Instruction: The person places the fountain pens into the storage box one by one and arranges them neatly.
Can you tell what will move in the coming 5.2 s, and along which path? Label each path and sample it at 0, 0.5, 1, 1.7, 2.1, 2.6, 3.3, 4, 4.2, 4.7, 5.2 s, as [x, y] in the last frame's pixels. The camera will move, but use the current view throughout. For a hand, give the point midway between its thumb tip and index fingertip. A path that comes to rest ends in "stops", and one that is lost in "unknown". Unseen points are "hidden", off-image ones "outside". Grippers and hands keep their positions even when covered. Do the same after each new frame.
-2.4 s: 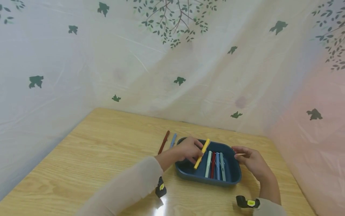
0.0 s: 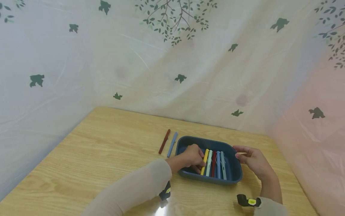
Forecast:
dark red fountain pen: [164, 142] [164, 142] [164, 142] [164, 142] [164, 142] [164, 142] [165, 141] [164, 141] [164, 140] [163, 135] [162, 130]
left hand: [205, 163] [204, 162] [202, 151] [191, 134] [179, 129] [169, 131] [168, 137] [167, 138] [167, 137] [167, 132] [166, 126]

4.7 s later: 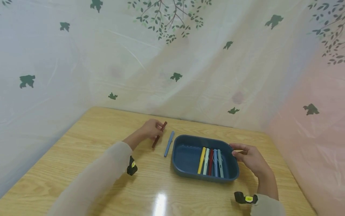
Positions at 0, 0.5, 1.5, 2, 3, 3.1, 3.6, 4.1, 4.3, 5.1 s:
dark red fountain pen: [160, 134] [158, 129] [161, 127] [166, 132] [182, 143] [183, 144] [189, 144] [195, 149] [196, 151] [197, 158]
left hand: [163, 131] [163, 125] [167, 123] [171, 128] [187, 140] [189, 141] [195, 141] [199, 145] [201, 147] [199, 156]

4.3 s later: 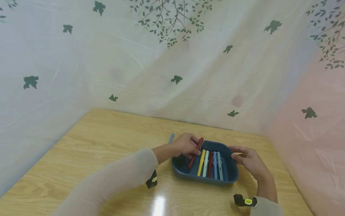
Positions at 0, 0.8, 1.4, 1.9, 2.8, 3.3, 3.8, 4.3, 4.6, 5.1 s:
dark red fountain pen: [196, 152] [196, 160] stops
light blue fountain pen: [170, 141] [170, 141] [170, 141] [170, 141] [170, 141] [170, 141] [170, 141] [170, 141] [170, 141] [172, 149]
left hand: [200, 149] [199, 157] [199, 159] [197, 158] [199, 149] [193, 138] [183, 133] [174, 133] [170, 135] [169, 140]

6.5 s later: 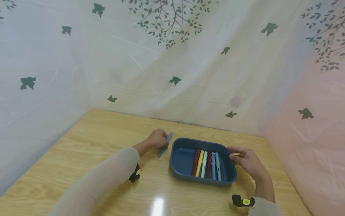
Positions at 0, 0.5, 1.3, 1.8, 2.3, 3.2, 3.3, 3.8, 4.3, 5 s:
light blue fountain pen: [165, 145] [163, 140] [166, 134] [171, 133] [178, 137] [190, 148] [191, 149] [195, 155] [195, 159] [194, 160]
left hand: [168, 142] [165, 136] [169, 130] [175, 130] [182, 133] [193, 145] [194, 147] [198, 152] [197, 155] [195, 157]

